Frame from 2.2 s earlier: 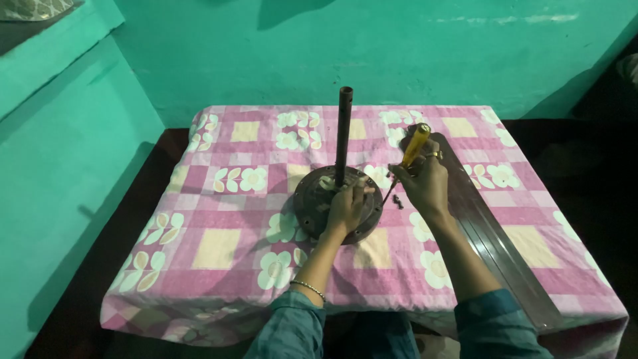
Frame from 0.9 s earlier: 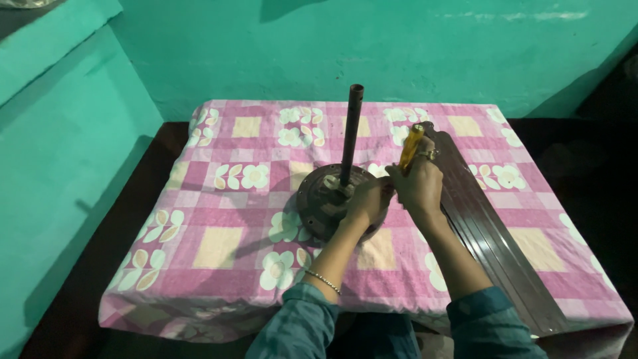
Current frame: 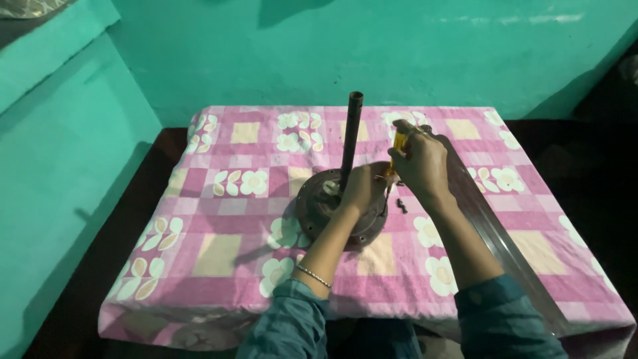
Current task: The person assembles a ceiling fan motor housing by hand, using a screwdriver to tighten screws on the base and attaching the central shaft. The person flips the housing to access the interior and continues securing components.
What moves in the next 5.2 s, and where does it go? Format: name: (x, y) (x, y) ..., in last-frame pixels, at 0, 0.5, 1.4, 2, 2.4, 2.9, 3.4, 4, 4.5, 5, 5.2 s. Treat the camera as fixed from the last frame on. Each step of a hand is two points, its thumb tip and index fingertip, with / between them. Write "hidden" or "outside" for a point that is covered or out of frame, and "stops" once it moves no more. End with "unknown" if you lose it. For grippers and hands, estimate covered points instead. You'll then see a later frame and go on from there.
left hand: (396, 174)/(395, 166) (403, 172)/(394, 156) (405, 165)/(399, 166) (406, 161)/(396, 158) (404, 162)/(399, 164) (405, 166)/(398, 159) (410, 163)/(398, 158) (418, 163)/(409, 153) (415, 162)/(409, 152) (417, 159)/(413, 146) (408, 159)/(403, 151)
right hand: (392, 153)/(397, 122) (391, 149)/(395, 125) (396, 144)/(408, 129) (404, 142)/(412, 127) (399, 145)/(412, 133) (400, 141)/(413, 128) (405, 143)/(415, 121) (408, 144)/(418, 124) (416, 139)/(417, 116) (414, 133)/(420, 122) (402, 143)/(420, 127)

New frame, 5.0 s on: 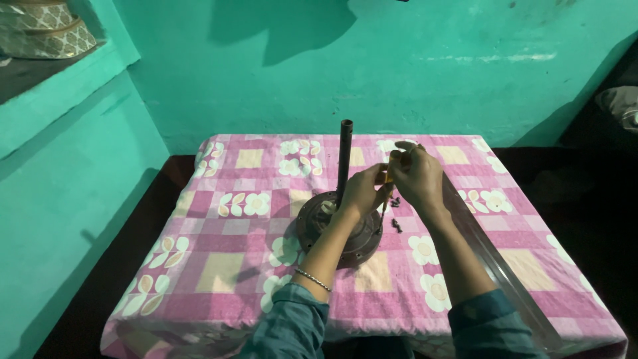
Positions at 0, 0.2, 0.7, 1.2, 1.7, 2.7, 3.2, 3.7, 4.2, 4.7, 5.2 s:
yellow-handled screwdriver: (388, 182) (387, 184) (388, 184) (388, 183) (389, 186) (389, 183) (391, 184) (390, 184) (392, 182) (364, 174) (362, 196)
left hand: (397, 179)/(394, 168) (390, 179)/(386, 173) (393, 183)/(382, 177) (393, 188)/(383, 182) (394, 187)/(392, 178) (391, 185)/(392, 172) (395, 183)/(387, 178) (388, 186)/(382, 180) (393, 191)/(388, 184) (373, 175)/(365, 175) (370, 196)/(367, 190)
right hand: (393, 155)/(398, 146) (383, 165)/(399, 150) (388, 167)/(401, 157) (385, 171)/(399, 162) (389, 169)/(398, 149) (391, 163)/(399, 145) (389, 167)/(404, 150) (386, 169)/(399, 153) (391, 172)/(404, 142) (380, 221)/(383, 218) (377, 229)/(385, 224)

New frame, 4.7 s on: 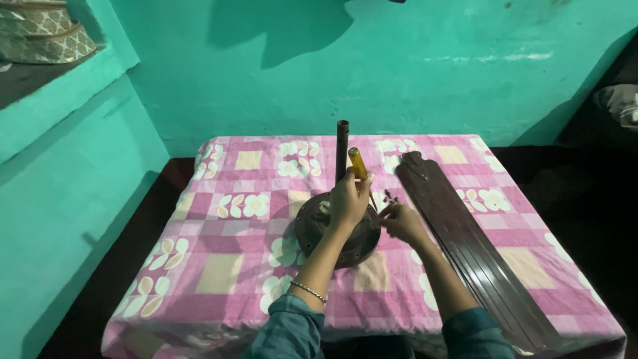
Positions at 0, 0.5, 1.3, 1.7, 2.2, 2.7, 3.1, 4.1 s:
yellow-handled screwdriver: (362, 175) (360, 197) (367, 212) (371, 207) (391, 196) (383, 200) (379, 199) hidden
left hand: (371, 176)/(363, 176) (369, 196)/(365, 191) (373, 211)/(374, 198) (384, 212)/(379, 200) (315, 204)/(301, 193) (320, 205)/(311, 194) (312, 202)/(309, 193) (343, 206)/(335, 194)
right hand: (379, 222)/(382, 219) (377, 230)/(384, 224) (406, 216)/(408, 213) (377, 225)/(378, 200) (393, 213)/(394, 214) (391, 219)/(390, 208) (389, 208)/(387, 205) (405, 209)/(403, 201)

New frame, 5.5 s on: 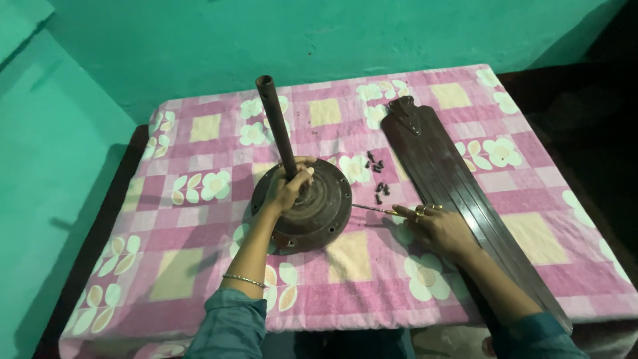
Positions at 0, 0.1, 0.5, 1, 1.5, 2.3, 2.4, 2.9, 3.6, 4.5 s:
yellow-handled screwdriver: (395, 212) (396, 212) (398, 210) (392, 219) (406, 221) (406, 220) (407, 223) (397, 239) (391, 250) (423, 234)
fan motor cover with shaft: (302, 202) (302, 201) (301, 201) (299, 201) (301, 200) (301, 199) (301, 202) (296, 205) (287, 204) (293, 200)
left hand: (311, 170)/(315, 164) (310, 171)/(314, 164) (310, 171)/(311, 171) (310, 174)/(317, 162) (315, 182)/(297, 160) (308, 177)/(303, 167) (309, 182)/(306, 168) (302, 186)/(304, 171) (311, 183)/(268, 150) (290, 130)/(290, 138)
right hand: (409, 228)/(396, 205) (411, 226)/(396, 203) (408, 220)/(394, 200) (406, 233)/(396, 218) (425, 238)/(419, 219) (425, 230)/(413, 215) (430, 230)/(416, 213) (412, 253)/(411, 240) (394, 247)/(393, 251) (421, 236)/(425, 238)

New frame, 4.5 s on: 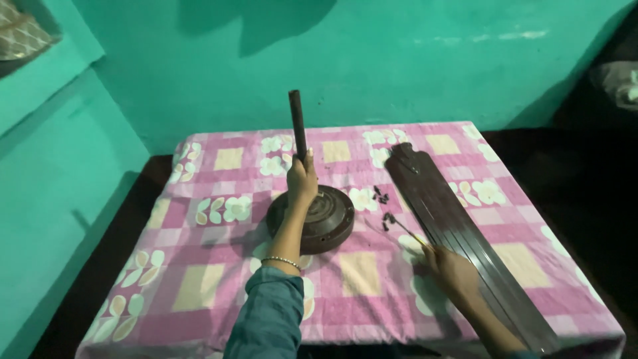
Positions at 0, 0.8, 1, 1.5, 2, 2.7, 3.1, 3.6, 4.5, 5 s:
yellow-handled screwdriver: (426, 246) (387, 234) (387, 234) (387, 234) (387, 234) (387, 234) (389, 239) (391, 245) (348, 203) (333, 181)
fan motor cover with shaft: (311, 214) (308, 216) (302, 213) (307, 192) (315, 198) (305, 183) (302, 174) (302, 179) (305, 181) (298, 177)
round lower motor housing with silver ring: (313, 240) (305, 229) stops
left hand: (312, 153)/(310, 162) (319, 171)/(316, 169) (320, 157)/(317, 158) (251, 146)/(273, 141) (262, 170)/(279, 190) (253, 169)/(273, 176) (252, 169)/(265, 176) (282, 194)/(256, 192) (296, 138)/(282, 124) (282, 137)/(270, 124)
right hand: (424, 248)/(427, 252) (313, 193)/(311, 188) (307, 183)/(309, 175) (335, 131)/(321, 138) (325, 152)/(312, 162) (349, 162)/(337, 165) (337, 150)/(328, 153) (377, 224)/(391, 218) (359, 208)/(356, 194) (352, 193)/(345, 180)

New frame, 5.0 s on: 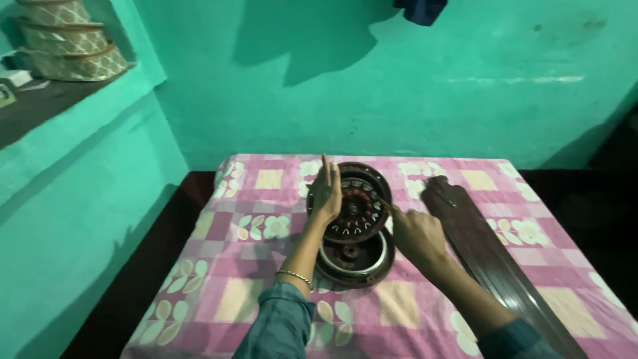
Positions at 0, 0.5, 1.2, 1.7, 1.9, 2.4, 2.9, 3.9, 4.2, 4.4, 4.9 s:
yellow-handled screwdriver: (390, 208) (372, 258) (351, 220) (350, 246) (369, 246) (375, 223) (388, 225) (333, 217) (323, 247) (374, 259) (408, 227)
left hand: (336, 164)/(322, 151) (331, 170)/(317, 159) (314, 174)/(312, 167) (318, 183)/(312, 173) (319, 192)/(309, 180) (312, 209)/(303, 202) (306, 211)/(297, 205) (272, 207)/(272, 200) (280, 207)/(286, 203) (291, 205)/(289, 201) (334, 213)/(309, 202)
right hand: (400, 221)/(393, 209) (384, 265)/(376, 252) (359, 222)/(356, 217) (360, 256)/(352, 241) (379, 243)/(372, 236) (386, 233)/(377, 216) (396, 227)/(394, 217) (345, 219)/(340, 211) (332, 261)/(326, 235) (383, 262)/(375, 250) (413, 238)/(405, 223)

